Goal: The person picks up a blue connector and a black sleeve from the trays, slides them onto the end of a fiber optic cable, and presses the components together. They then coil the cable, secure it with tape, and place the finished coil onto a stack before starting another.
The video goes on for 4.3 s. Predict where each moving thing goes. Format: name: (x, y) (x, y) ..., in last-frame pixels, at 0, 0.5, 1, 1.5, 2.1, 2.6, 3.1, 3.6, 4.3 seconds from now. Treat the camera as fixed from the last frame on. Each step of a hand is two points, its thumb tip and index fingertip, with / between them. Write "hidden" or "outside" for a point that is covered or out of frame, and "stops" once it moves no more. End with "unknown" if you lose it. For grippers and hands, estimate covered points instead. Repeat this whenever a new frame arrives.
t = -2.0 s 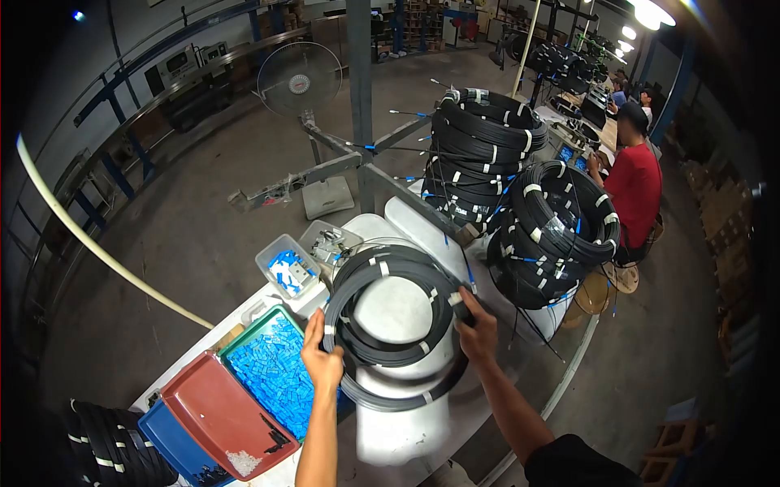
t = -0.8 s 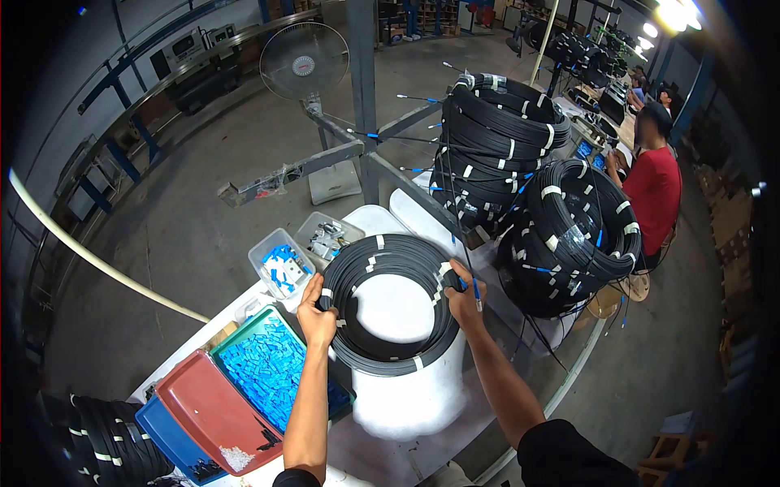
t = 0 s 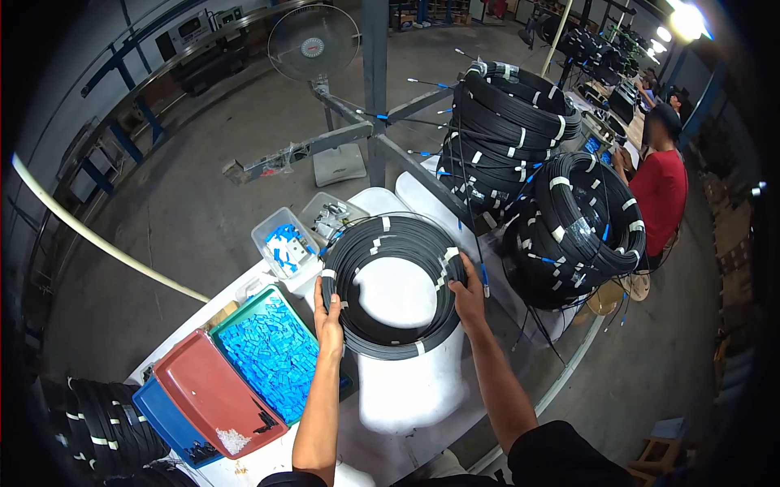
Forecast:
taped black cable coil with blue connectors: (396, 295) (395, 295) (391, 277) stops
left hand: (337, 292)/(319, 276) (336, 293)/(320, 275) (313, 434)/(305, 416) outside unknown
right hand: (451, 286)/(458, 254) (452, 283)/(459, 252) (470, 342)/(463, 347) (212, 483)/(212, 480) outside unknown

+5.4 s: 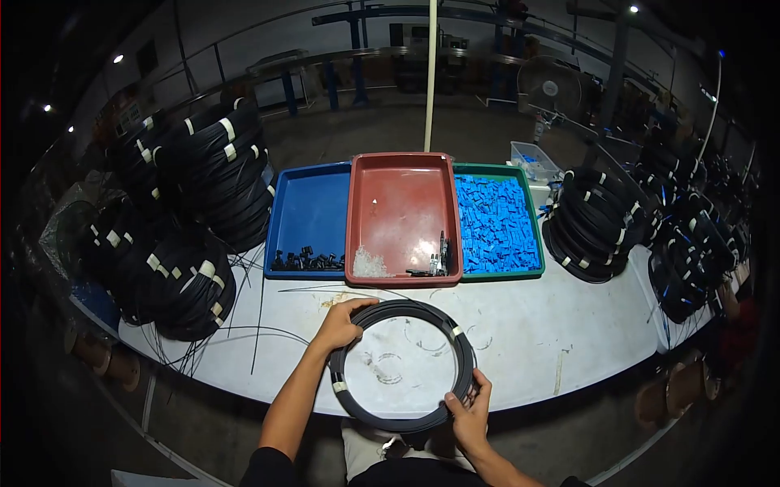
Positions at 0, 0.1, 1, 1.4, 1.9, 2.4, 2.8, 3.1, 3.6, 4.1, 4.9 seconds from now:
taped black cable coil with loose ends: (402, 365) (400, 367) (395, 365) (394, 366) (393, 363) (396, 364) (399, 363) (397, 361) (396, 375) (387, 372) (380, 365)
left hand: (359, 332)/(376, 302) (357, 328)/(375, 300) (289, 329)/(284, 335) (300, 325)/(292, 327) (317, 313)/(314, 304) (346, 315)/(347, 305) (380, 325)/(374, 302) (373, 315)/(380, 298) (400, 324)/(408, 314) (399, 328)/(401, 325) (308, 291)/(314, 286)
right hand: (447, 395)/(474, 370) (448, 399)/(466, 379) (388, 293)/(390, 291) (400, 278)/(401, 279) (413, 268)/(412, 271) (405, 274)/(406, 277) (404, 272)/(405, 275) (396, 277)/(402, 277) (384, 251)/(387, 247) (350, 253)/(351, 246) (352, 266)/(346, 261)

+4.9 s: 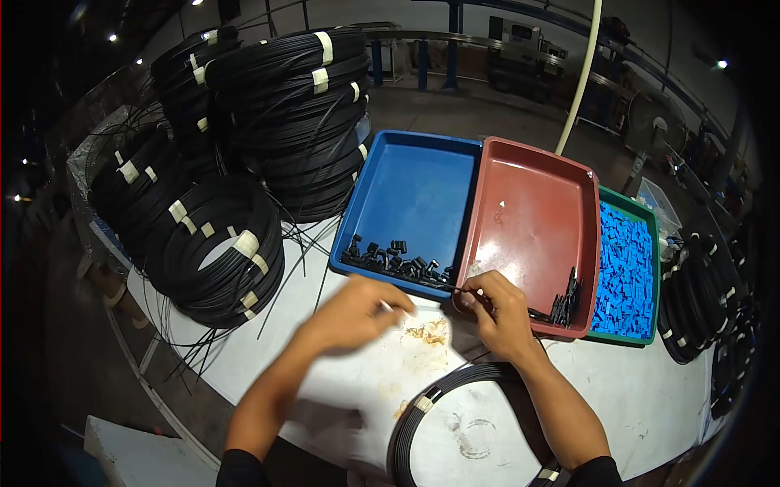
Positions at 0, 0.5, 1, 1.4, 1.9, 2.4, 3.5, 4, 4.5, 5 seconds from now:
taped black cable coil with loose ends: (478, 443) (478, 434) (478, 432) (476, 437) (483, 445) (508, 452) (526, 450) stops
small black sleeve: hidden hidden hidden (377, 230) (442, 272) (535, 319) (551, 351) (564, 356) hidden hidden
left hand: (401, 317)/(411, 311) (351, 237)/(362, 230) (349, 243)/(360, 235) (378, 237)/(385, 223) (441, 277)/(437, 263) (537, 329)/(534, 307) (547, 356)/(551, 345) (556, 368)/(564, 351) (551, 364)/(554, 359) (550, 372)/(554, 361)
right hand: (475, 296)/(470, 287) (473, 291)/(472, 284) (468, 297)/(466, 288) (466, 302)/(464, 293) (487, 312)/(487, 306) (577, 336)/(577, 336) (573, 360)/(576, 359) (571, 361)/(575, 359) (561, 371)/(565, 358) (560, 371)/(562, 362)

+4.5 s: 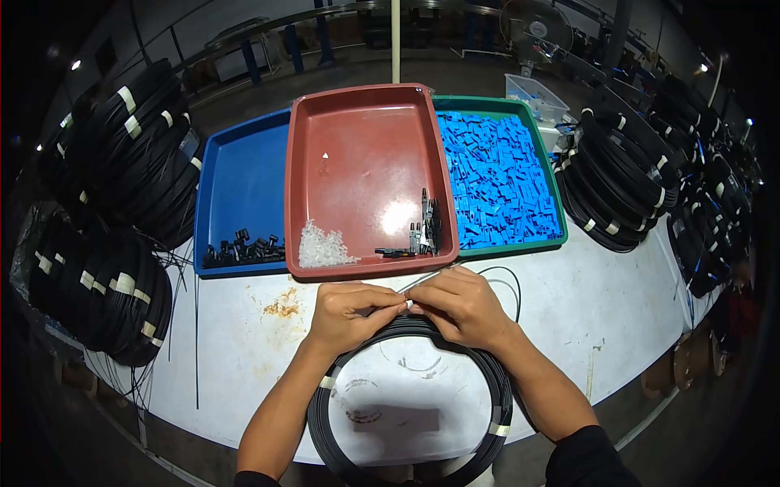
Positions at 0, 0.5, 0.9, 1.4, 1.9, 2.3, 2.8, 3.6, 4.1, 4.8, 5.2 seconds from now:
taped black cable coil with loose ends: (409, 405) (408, 405) (411, 407) (411, 389) (409, 390) (411, 391) (411, 397) (412, 414) stops
slim black connector body: hidden hidden hidden hidden hidden (406, 250) (393, 243) (390, 294) (392, 297) stops
left hand: (401, 304)/(401, 297) (403, 313)/(400, 300) (386, 257)/(388, 246) (393, 249)/(402, 241) (405, 239)/(409, 238) (388, 253)/(392, 245) (383, 248)/(387, 238) (399, 301)/(387, 290) (395, 303)/(393, 293) (396, 303)/(399, 282) (396, 303)/(392, 279)

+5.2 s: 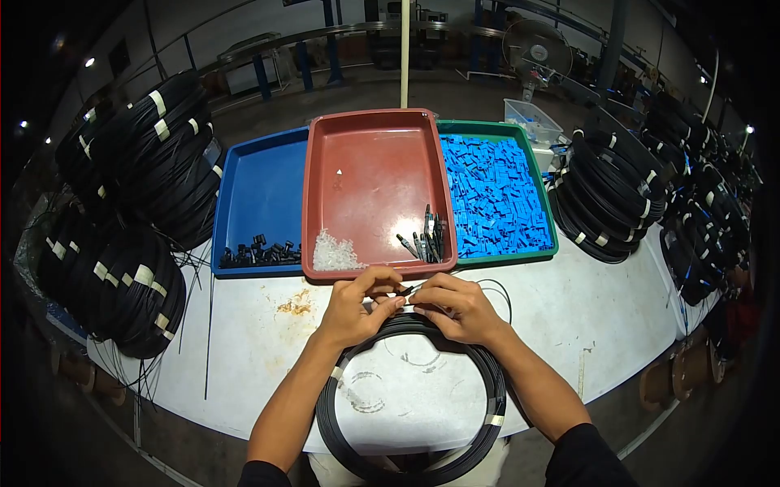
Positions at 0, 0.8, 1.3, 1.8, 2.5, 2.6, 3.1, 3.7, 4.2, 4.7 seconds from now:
slim black connector body: (402, 292) (387, 302) (387, 301) (389, 300) (392, 300) (392, 300) (390, 295) (396, 301) (397, 299) (394, 308)
left hand: (401, 300)/(398, 279) (399, 307)/(392, 284) (400, 306)/(392, 286) (401, 307)/(392, 289) (405, 303)/(405, 294) (406, 305)/(406, 295) (399, 300)/(398, 291) (408, 304)/(406, 296) stops
right hand: (422, 312)/(414, 300) (423, 308)/(417, 296) (419, 309)/(419, 298) (421, 309)/(421, 301) (420, 305)/(418, 294) (421, 306)/(416, 294) (424, 304)/(419, 282) (425, 308)/(423, 298) (431, 305)/(423, 294) (432, 310)/(425, 301)

